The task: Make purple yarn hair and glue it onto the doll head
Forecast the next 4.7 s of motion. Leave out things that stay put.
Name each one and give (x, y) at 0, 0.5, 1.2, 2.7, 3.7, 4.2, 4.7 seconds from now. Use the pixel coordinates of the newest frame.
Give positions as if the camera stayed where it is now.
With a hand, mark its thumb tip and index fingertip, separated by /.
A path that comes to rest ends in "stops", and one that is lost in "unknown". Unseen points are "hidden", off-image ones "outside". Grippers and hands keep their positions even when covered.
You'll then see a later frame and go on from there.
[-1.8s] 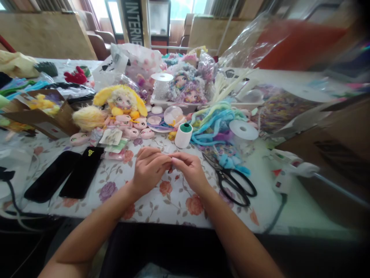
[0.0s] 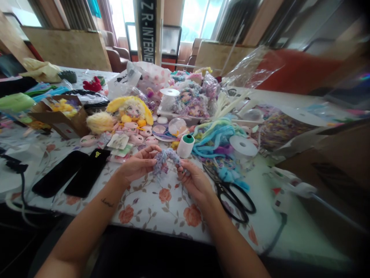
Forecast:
fluffy purple-blue yarn bundle: (166, 157) (168, 155) (159, 163) (165, 172) (162, 171) (162, 173) (163, 158)
left hand: (157, 161)/(158, 151) (164, 166)/(167, 144) (158, 153)/(160, 153) (170, 169)/(171, 175) (168, 173)/(170, 172) (167, 175)/(167, 176) (163, 161)/(160, 160)
right hand: (179, 161)/(182, 162) (173, 165)/(177, 165) (177, 163)/(180, 164) (172, 168)/(176, 168) (172, 173)/(175, 171) (173, 174)/(175, 172) (206, 149)/(203, 151)

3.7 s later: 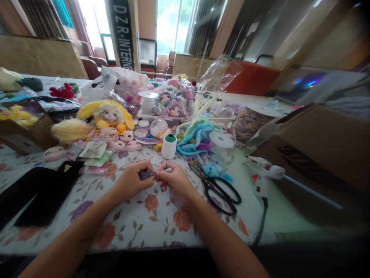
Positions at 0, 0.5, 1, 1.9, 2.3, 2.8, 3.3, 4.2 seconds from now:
fluffy purple-blue yarn bundle: (146, 175) (146, 177) (146, 161) (135, 175) (135, 176) (134, 172) (136, 175) (138, 176)
left hand: (152, 176)/(154, 175) (152, 178)/(152, 180) (146, 164)/(143, 163) (144, 160)/(139, 161) (145, 160)/(140, 161) (140, 157)/(135, 157) (144, 166)/(139, 166) (147, 166)/(142, 166)
right hand: (156, 175)/(160, 173) (157, 176)/(160, 174) (187, 146)/(186, 148) (197, 176)/(199, 181) (199, 173)/(195, 177) (188, 164)/(191, 169) (155, 161)/(159, 165) (155, 163)/(158, 168)

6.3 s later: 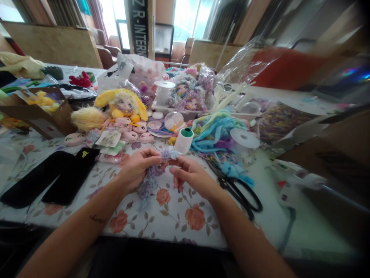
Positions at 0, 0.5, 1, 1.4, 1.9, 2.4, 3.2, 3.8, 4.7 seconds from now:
fluffy purple-blue yarn bundle: (153, 170) (154, 163) (162, 184) (156, 169) (167, 168) (156, 169) (147, 170) (156, 183) (151, 172)
length of white thread: (176, 161) (171, 161) (172, 161) hidden hidden hidden (157, 173) (169, 160) (160, 173)
left hand: (166, 158)/(158, 158) (160, 162)/(162, 162) (173, 189)/(174, 188) (163, 158)/(159, 157) (166, 168)/(170, 171) (162, 161)/(157, 160) (151, 159)/(145, 158) (168, 188)/(167, 186) (155, 159)/(148, 158)
right hand: (170, 167)/(164, 162) (172, 168)/(169, 170) (179, 160)/(178, 164) (163, 168)/(168, 180) (180, 167)/(167, 164) (164, 168)/(162, 174) (165, 173)/(164, 181) (177, 162)/(175, 168) (165, 172)/(163, 179)

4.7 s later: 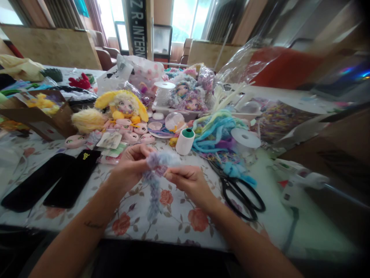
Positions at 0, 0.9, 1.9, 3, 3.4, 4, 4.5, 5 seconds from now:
fluffy purple-blue yarn bundle: (154, 175) (150, 161) (124, 144) (147, 162) (150, 166) (153, 166) (158, 168) (159, 181)
length of white thread: (162, 175) (168, 161) (151, 115) (163, 177) (166, 170) (170, 170) (175, 170) (171, 188)
left hand: (157, 161)/(150, 160) (154, 146)/(147, 146) (123, 131)/(120, 126) (156, 150)/(148, 149) (157, 149)/(149, 149) (160, 150)/(154, 147) (163, 155)/(162, 152) (170, 172)/(168, 168)
right hand: (167, 174)/(165, 181) (179, 167)/(173, 169) (168, 104)/(172, 114) (154, 167)/(153, 172) (155, 184)/(157, 174) (156, 188)/(160, 161) (162, 178)/(171, 156) (161, 191)/(164, 156)

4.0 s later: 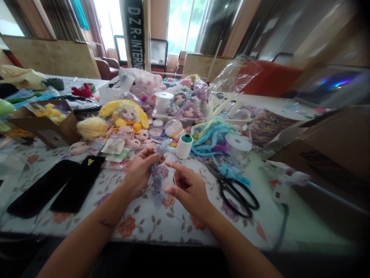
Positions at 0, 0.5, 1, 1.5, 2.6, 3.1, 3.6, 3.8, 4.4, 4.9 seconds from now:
fluffy purple-blue yarn bundle: (157, 168) (162, 171) (163, 182) (163, 184) (153, 162) (150, 163) (141, 157) (140, 157) (154, 167) (154, 167)
length of white thread: (173, 171) (177, 172) (175, 188) (173, 186) hidden (168, 158) (175, 166) (180, 168) (164, 157) (163, 162)
left hand: (163, 154)/(157, 152) (166, 159)/(165, 156) (173, 173)/(171, 171) (175, 176)/(175, 172) (155, 150)/(150, 148) (154, 149)/(147, 148) (144, 143)/(136, 144) (142, 142)/(135, 143) (158, 152)/(151, 149) (159, 152)/(153, 150)
right hand: (163, 187)/(163, 164) (165, 179)/(172, 159) (165, 192)/(167, 160) (169, 188)/(164, 160) (171, 179)/(161, 172) (180, 164)/(180, 154) (195, 168)/(191, 171) (210, 170)/(204, 174) (159, 161)/(157, 155) (166, 160)/(168, 161)

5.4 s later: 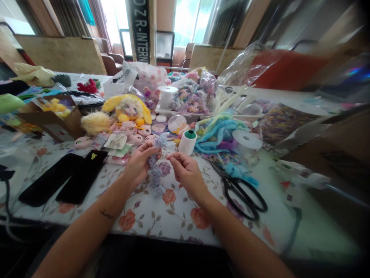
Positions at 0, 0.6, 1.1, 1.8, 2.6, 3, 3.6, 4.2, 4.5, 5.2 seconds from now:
fluffy purple-blue yarn bundle: (155, 164) (155, 163) (153, 163) (151, 158) (155, 159) (158, 162) (157, 162) (158, 164) (159, 168) (164, 174)
length of white thread: (165, 157) (163, 170) (168, 161) (174, 149) (180, 168) (182, 168) (196, 159) (183, 162) (187, 159) (173, 177)
left hand: (161, 148)/(154, 147) (161, 148)/(154, 147) (158, 146)/(151, 145) (156, 144)/(152, 143) (159, 147)/(156, 144) (162, 147)/(161, 145) (161, 148)/(160, 146) (160, 148)/(157, 147) (162, 149)/(158, 148) (175, 163)/(170, 162)
right hand: (170, 157)/(167, 160) (170, 173)/(162, 176) (167, 176)/(158, 180) (182, 150)/(180, 149) (171, 176)/(167, 170) (170, 176)/(165, 159) (190, 160)/(177, 149) (169, 172)/(171, 150) (171, 163)/(176, 147) (166, 175)/(169, 149)

